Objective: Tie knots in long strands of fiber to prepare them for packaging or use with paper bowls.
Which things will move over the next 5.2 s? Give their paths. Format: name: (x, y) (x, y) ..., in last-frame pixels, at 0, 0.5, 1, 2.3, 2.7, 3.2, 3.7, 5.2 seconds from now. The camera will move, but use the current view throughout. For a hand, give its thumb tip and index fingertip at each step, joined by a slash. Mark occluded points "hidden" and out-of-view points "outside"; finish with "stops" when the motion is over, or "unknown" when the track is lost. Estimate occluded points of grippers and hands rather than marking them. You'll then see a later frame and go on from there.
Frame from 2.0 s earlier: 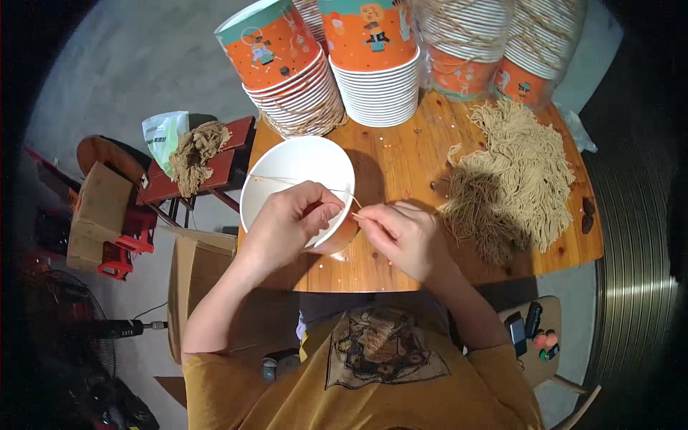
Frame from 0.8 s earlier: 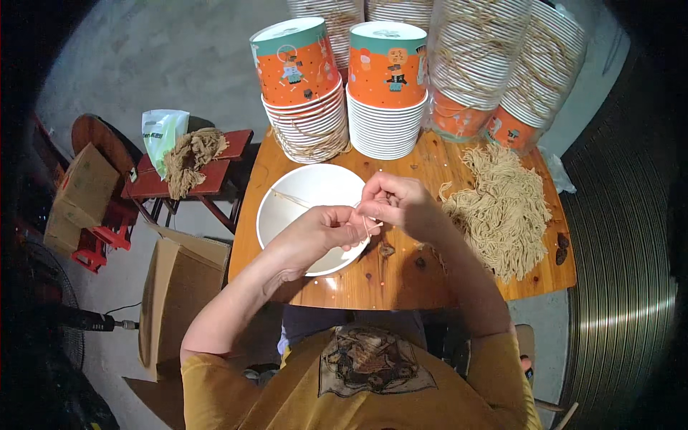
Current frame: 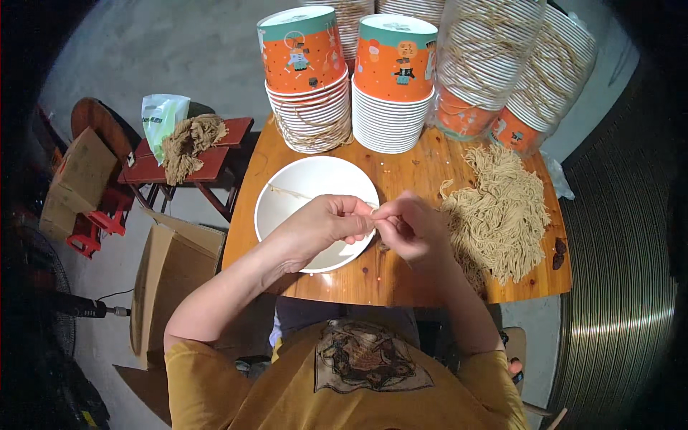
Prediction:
right hand: (380, 223)/(381, 215) (375, 230)/(382, 226) (375, 232)/(376, 213) (382, 231)/(390, 228) stops

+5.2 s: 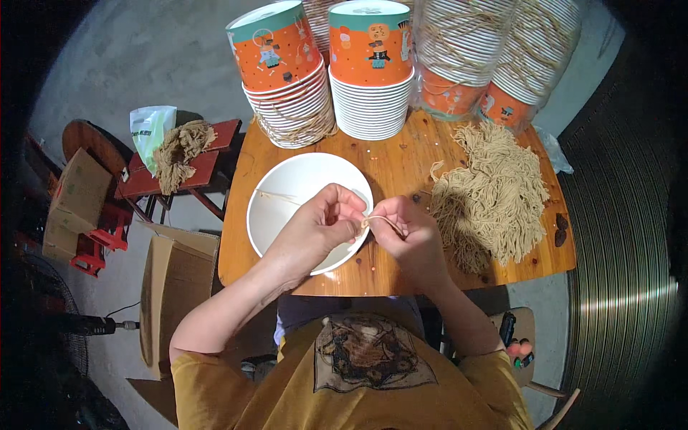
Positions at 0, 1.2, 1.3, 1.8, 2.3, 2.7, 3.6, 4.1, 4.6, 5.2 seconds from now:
left hand: (362, 225)/(360, 208) (359, 227)/(353, 223) (360, 228)/(354, 223) (344, 227)/(346, 214) (355, 225)/(352, 221) (357, 221)/(357, 222) (362, 235)/(357, 228) (359, 225)/(355, 223) (353, 226)/(351, 217) (363, 222)/(357, 218)

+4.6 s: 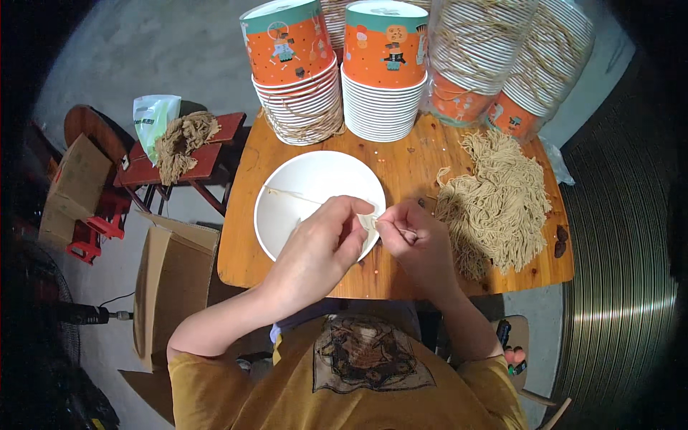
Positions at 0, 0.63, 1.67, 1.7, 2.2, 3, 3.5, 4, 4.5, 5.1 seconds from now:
tan twine strand: (319, 203) (319, 202) (323, 197) (323, 197) (323, 199) (325, 202) (327, 201) (329, 202) (334, 201) (341, 198)
left hand: (361, 229)/(359, 220) (370, 225)/(365, 220) (380, 221)/(377, 204) (378, 222)/(376, 205) (364, 227)/(362, 222) (377, 228)/(374, 224) (379, 225)/(380, 222) (386, 224)/(381, 226) (388, 226)/(387, 221) (395, 227)/(388, 227)
right hand: (380, 226)/(388, 225) (382, 226)/(386, 223) (382, 218)/(384, 213) (382, 218)/(384, 213) (386, 214)/(386, 212) (388, 214)/(386, 208) (396, 219)/(397, 209) (399, 217)/(396, 202) (401, 215)/(405, 209) (403, 202)/(400, 195)

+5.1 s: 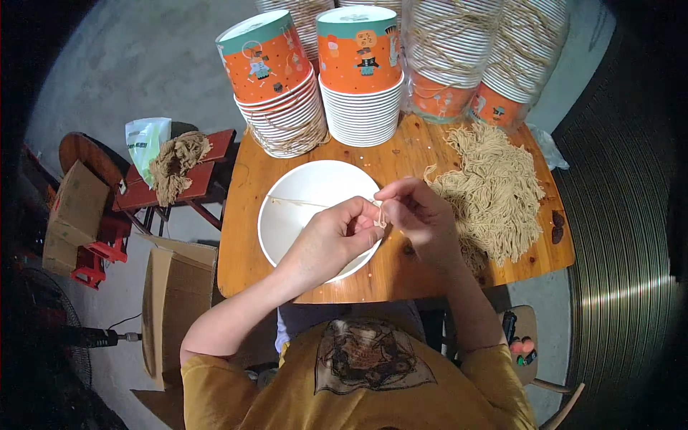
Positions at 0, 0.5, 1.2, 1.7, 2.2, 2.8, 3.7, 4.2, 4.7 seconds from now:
orange and teal paper bowl: (320, 220) (320, 220) (320, 220) (320, 220) (320, 220) (320, 220) (320, 220) (325, 219) (320, 205)
tan twine strand: (326, 206) (327, 207) (327, 207) (327, 204) (328, 205) (326, 207) (350, 216) (355, 204) (336, 181)
left hand: (381, 230)/(375, 230) (382, 233)/(373, 234) (381, 230)/(373, 232) (373, 231)/(366, 228) (370, 228)/(358, 222) (362, 229)/(356, 224) (351, 226)/(343, 217) (307, 275)/(310, 263) (334, 237)/(328, 246)
right hand: (386, 205)/(382, 198) (390, 219)/(386, 205) (391, 216)/(391, 213) (390, 227)/(394, 215) (380, 239)/(384, 222) (395, 234)/(399, 227) (388, 246)/(392, 237) (361, 219)/(353, 208) (337, 214)/(328, 206)

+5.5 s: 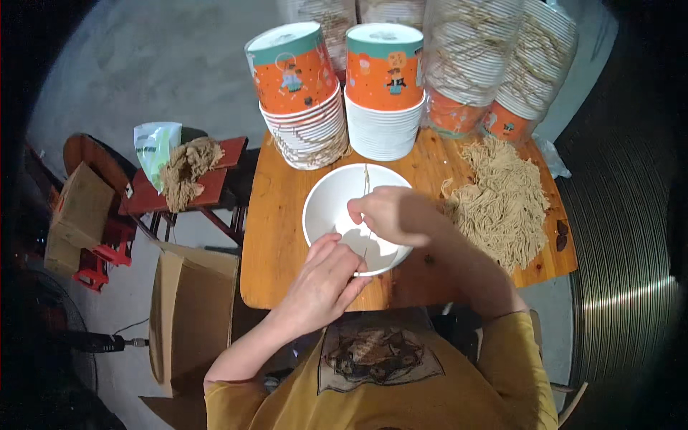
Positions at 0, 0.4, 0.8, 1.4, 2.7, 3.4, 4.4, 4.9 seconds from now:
orange and teal paper bowl: (358, 219) (353, 269) (287, 40) outside (286, 30) (288, 60) stops
tan twine strand: (367, 193) (366, 216) hidden hidden hidden hidden hidden hidden
orange and teal paper bowl: (384, 67) (384, 67) (384, 67) (384, 67) (384, 67) (378, 67) (391, 62) (418, 4)
left hand: (367, 281)/(358, 270) (327, 243)/(321, 235) (214, 56)/(225, 54) outside (251, 55)/(250, 56) (302, 170)/(303, 167) (326, 190)/(329, 189) (315, 181)/(319, 184)
right hand: (369, 220)/(366, 219) (373, 197)/(363, 204) (376, 152)/(343, 156) (368, 204)/(346, 209) (372, 233)/(354, 235) (396, 72)/(407, 38) (391, 32)/(398, 27) outside

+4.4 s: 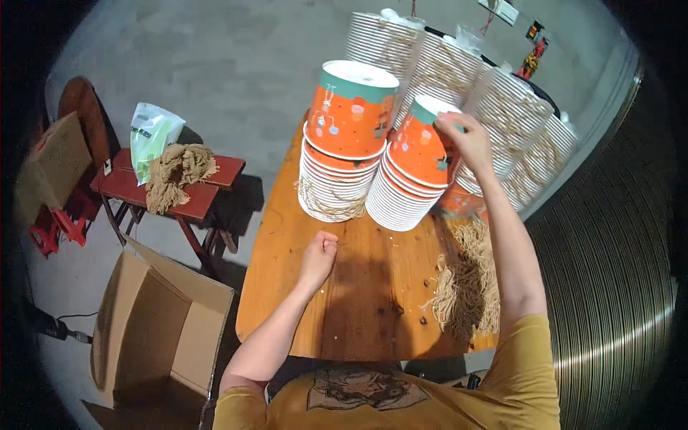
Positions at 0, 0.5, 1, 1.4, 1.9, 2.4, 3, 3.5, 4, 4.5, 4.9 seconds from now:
orange and teal paper bowl: (427, 142) (478, 108) (397, 263) (379, 267) (375, 267) (375, 267) (375, 267) (376, 266) (352, 265) (341, 264) (341, 265)
tan twine strand: hidden hidden hidden hidden (442, 323) (424, 323) (429, 327) (423, 326) (414, 298) (402, 287) (403, 290)
left hand: (330, 242)/(332, 241) (328, 232)/(330, 235) (393, 300)/(386, 278) (385, 318)/(394, 305) (398, 361)/(420, 339) (395, 349)/(387, 317) (394, 352)/(395, 338) (418, 317)/(423, 297) (369, 288)/(375, 270) (358, 294)/(364, 278) (365, 301)/(371, 275)
right hand: (444, 120)/(446, 115) (519, 106)/(518, 97) (438, 295)/(446, 282) (463, 295)/(466, 292) (405, 364)/(413, 355) (405, 357)/(406, 353) (429, 357)/(430, 346) (430, 333)/(424, 334) (417, 304)/(416, 303) (396, 285)/(399, 281) (392, 287)/(400, 283)

